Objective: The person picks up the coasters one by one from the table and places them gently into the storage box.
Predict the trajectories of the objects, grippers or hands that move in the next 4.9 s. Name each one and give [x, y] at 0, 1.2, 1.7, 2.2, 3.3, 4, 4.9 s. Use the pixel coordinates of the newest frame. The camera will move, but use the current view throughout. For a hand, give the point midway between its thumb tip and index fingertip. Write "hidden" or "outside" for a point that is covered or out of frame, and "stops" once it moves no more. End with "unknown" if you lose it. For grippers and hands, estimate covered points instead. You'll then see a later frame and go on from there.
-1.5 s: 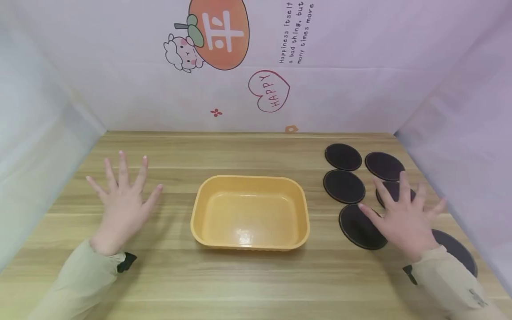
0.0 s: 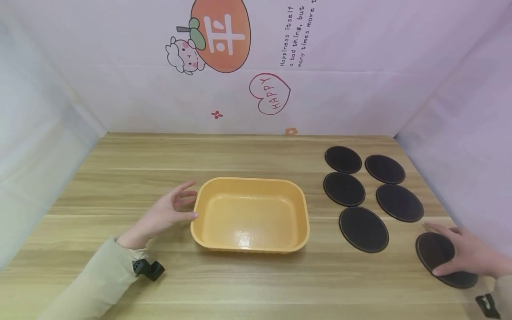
round black coaster: [446, 260] hidden hidden [374, 198] [256, 170] [229, 200] [226, 220]

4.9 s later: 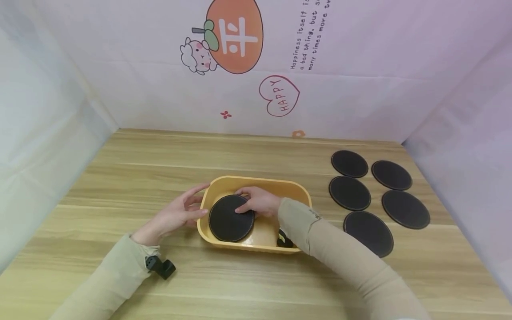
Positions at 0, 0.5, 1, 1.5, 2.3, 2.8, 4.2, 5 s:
right hand: [238, 205] [242, 208] [243, 203] [241, 189] [282, 185] [309, 200] [355, 232] [361, 238]

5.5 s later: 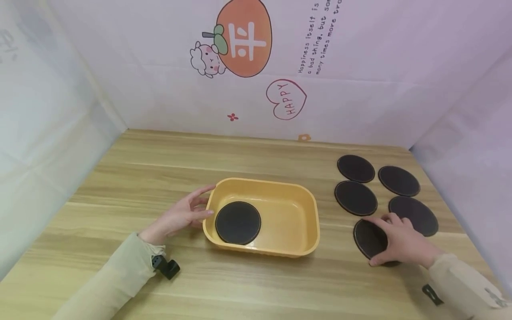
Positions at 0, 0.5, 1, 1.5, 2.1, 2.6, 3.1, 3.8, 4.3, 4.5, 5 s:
round black coaster: [378, 242] [384, 244] [389, 243] [370, 223] [346, 196] [284, 174] [249, 189] [240, 215] [237, 220] stops
right hand: [371, 241] [387, 234] [404, 228] unknown

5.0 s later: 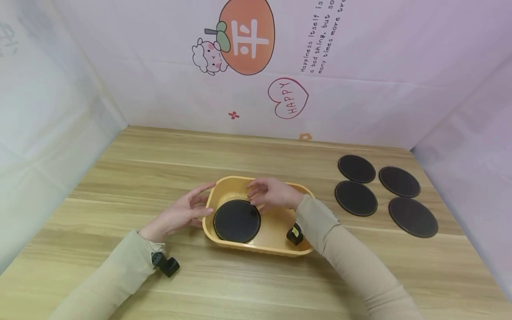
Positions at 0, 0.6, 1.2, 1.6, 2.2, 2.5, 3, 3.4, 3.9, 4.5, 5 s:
round black coaster: [414, 217] [414, 217] [414, 217] [414, 217] [414, 217] [414, 217] [414, 217] [416, 219] [417, 224] [417, 224] [412, 231]
right hand: [254, 196] [256, 186] [286, 181] [310, 193] [348, 206] [381, 206] [403, 209] [401, 214] [405, 222] [404, 218] [401, 224]

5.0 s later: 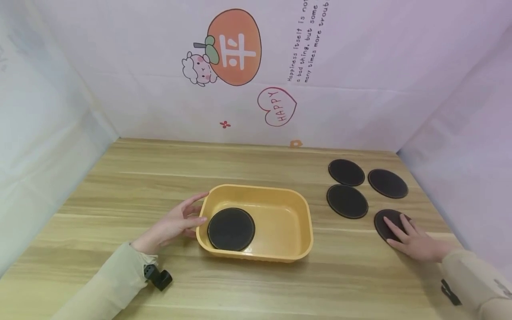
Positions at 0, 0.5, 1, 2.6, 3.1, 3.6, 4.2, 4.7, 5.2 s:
round black coaster: [398, 229] [395, 234] [399, 239] hidden [362, 201] [325, 185] [275, 172] [246, 183] [237, 210]

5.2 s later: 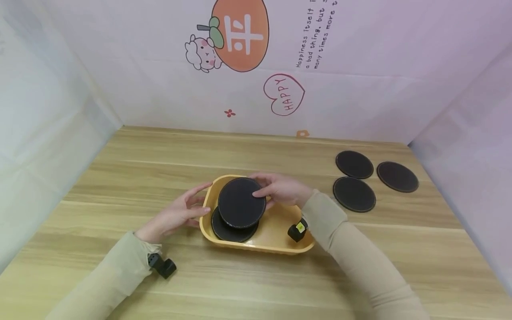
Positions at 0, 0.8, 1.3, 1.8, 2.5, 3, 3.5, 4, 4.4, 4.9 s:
round black coaster: [242, 203] [238, 212] [238, 217] stops
right hand: [253, 188] [249, 199] [251, 205] [252, 206] [254, 190] [271, 175] [295, 186] [314, 197] [325, 198] [347, 189]

